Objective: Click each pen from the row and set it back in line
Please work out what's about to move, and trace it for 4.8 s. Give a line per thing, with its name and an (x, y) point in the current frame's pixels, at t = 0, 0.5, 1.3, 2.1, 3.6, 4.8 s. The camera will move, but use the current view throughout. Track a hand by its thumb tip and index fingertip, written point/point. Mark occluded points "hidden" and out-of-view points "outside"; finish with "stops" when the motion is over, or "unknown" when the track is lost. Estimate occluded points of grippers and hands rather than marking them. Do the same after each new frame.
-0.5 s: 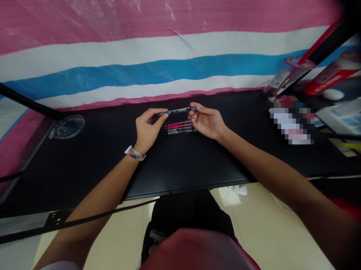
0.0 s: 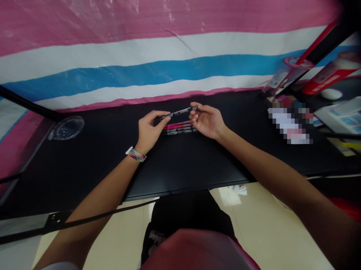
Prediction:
black pen with gray grip: (179, 113) (178, 112) (181, 122) (178, 123) stops
black pen with gray grip: (181, 131) (181, 131) (181, 131) (181, 131) (179, 137) (180, 116)
left hand: (171, 118)/(170, 114) (170, 118)/(170, 115) (168, 122)/(170, 121) (165, 115)/(167, 112) (161, 112)/(166, 113) (168, 117)/(168, 120)
right hand: (197, 105)/(192, 104) (194, 101)/(190, 105) (193, 118)/(189, 120) (196, 108)/(192, 106) (180, 140)/(177, 138) (188, 113)/(186, 112)

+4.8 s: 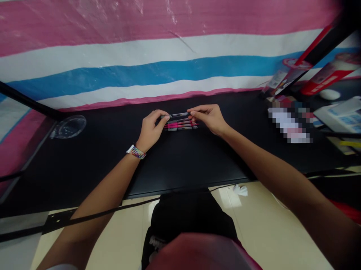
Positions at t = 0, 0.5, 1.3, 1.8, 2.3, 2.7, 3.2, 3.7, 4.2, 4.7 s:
black pen with gray grip: (181, 115) (180, 112) (179, 111) (180, 108) (179, 109) (179, 112) (178, 113) (179, 112) (179, 110) (182, 108)
left hand: (169, 116)/(169, 119) (166, 111)/(166, 120) (167, 112)/(163, 114) (156, 106)/(153, 119) (161, 112)/(159, 113) (167, 114)/(163, 117) (162, 112)/(164, 104) (167, 112)/(166, 120) (168, 113)/(165, 111) (170, 113)/(167, 112)
right hand: (189, 112)/(187, 111) (189, 111)/(189, 109) (192, 108)/(191, 107) (198, 107)/(197, 103) (195, 110)/(195, 106) (192, 112)/(191, 108) (191, 112)/(190, 109) (192, 113)/(190, 110) (199, 106)/(187, 106) (198, 103)/(188, 103)

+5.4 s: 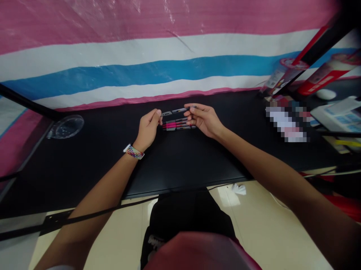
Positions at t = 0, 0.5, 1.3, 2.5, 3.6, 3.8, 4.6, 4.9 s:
black pen with gray grip: (179, 128) (179, 128) (179, 128) (179, 128) (179, 128) (179, 128) (178, 132) (179, 121)
left hand: (162, 109)/(161, 124) (168, 116)/(167, 117) (167, 115)/(166, 114) (164, 120)/(167, 119) (160, 110)/(170, 107) (161, 110)/(168, 106) (172, 117)/(174, 119) (175, 121)/(175, 122)
right hand: (189, 109)/(186, 107) (190, 106)/(188, 106) (190, 105)/(187, 104) (194, 115)/(187, 116) (192, 112)/(185, 106) (191, 117)/(184, 116) (180, 132)/(174, 133) (186, 118)/(183, 118)

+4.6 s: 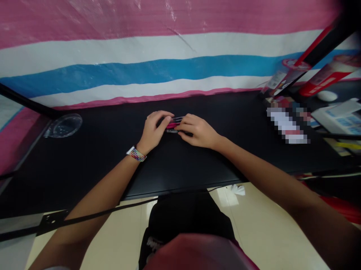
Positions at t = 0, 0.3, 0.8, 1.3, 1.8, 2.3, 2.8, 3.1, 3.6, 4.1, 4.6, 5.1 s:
black pen with gray grip: (178, 131) (180, 120) (179, 115) (178, 112) (178, 110) (177, 109) (178, 111) (178, 111) (177, 111) (179, 112) (181, 109) (182, 107)
left hand: (172, 116)/(174, 119) (175, 120)/(176, 122) (167, 113)/(166, 125) (165, 110)/(165, 115) (162, 108)/(164, 114) (154, 102)/(154, 122) (167, 117)/(164, 113) (168, 114)/(163, 103) (164, 110)/(163, 108) (167, 114)/(167, 116) (165, 113)/(166, 111) (166, 112)/(165, 111)
right hand: (180, 132)/(174, 132) (187, 117)/(183, 117) (188, 116)/(187, 112) (190, 111)/(188, 109) (191, 110)/(190, 107) (196, 107)/(194, 103) (191, 111)/(189, 108) (191, 111)/(189, 109) (191, 111)/(189, 108) (192, 110)/(190, 107) (195, 108)/(188, 104) (198, 105)/(188, 103)

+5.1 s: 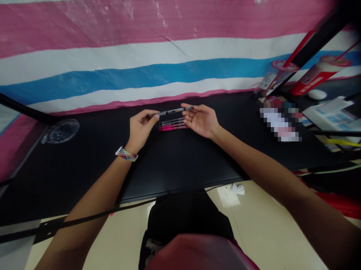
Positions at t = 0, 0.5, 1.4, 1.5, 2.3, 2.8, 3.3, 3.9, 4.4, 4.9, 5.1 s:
black pen with gray grip: (174, 111) (176, 112) (175, 113) (175, 112) (175, 120) stops
red pen with pink grip: (174, 128) (174, 128) (174, 128) (174, 128) (174, 128) (174, 128) (174, 128) (174, 135) (175, 124) (172, 119) (173, 120)
left hand: (161, 116)/(160, 115) (162, 117)/(161, 115) (163, 116)/(162, 115) (162, 115)/(162, 114) (161, 120)/(162, 120) (157, 113)/(157, 107) (157, 112)/(163, 109) (159, 115)/(161, 114) (171, 125)/(174, 124) (164, 121)/(167, 120) (163, 119)/(164, 127)
right hand: (193, 108)/(182, 106) (193, 108)/(184, 106) (191, 107)/(183, 106) (191, 105)/(183, 106) (186, 115)/(182, 118) (190, 108)/(185, 103) (188, 115)/(181, 106) (177, 134)/(176, 134) (177, 126)/(177, 124) (183, 119)/(181, 117) (182, 119)/(181, 117)

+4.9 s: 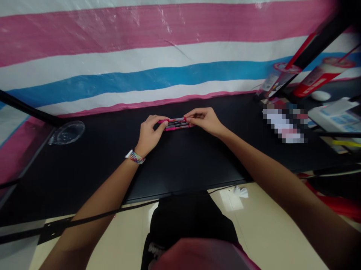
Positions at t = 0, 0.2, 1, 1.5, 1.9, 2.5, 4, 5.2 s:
red pen with pink grip: (176, 120) (177, 121) (176, 114) (176, 113) (176, 112) (177, 110) (178, 117) (179, 113)
left hand: (168, 122)/(171, 121) (167, 120)/(167, 128) (163, 116)/(165, 116) (164, 116)/(161, 117) (159, 112)/(159, 120) (159, 115)/(158, 114) (168, 121)/(168, 120) (168, 119)/(166, 116)
right hand: (186, 120)/(184, 118) (185, 120)/(184, 118) (189, 113)/(189, 111) (190, 114)/(189, 111) (193, 112)/(192, 108) (197, 109)/(197, 105) (189, 116)/(189, 114) (196, 106)/(182, 107)

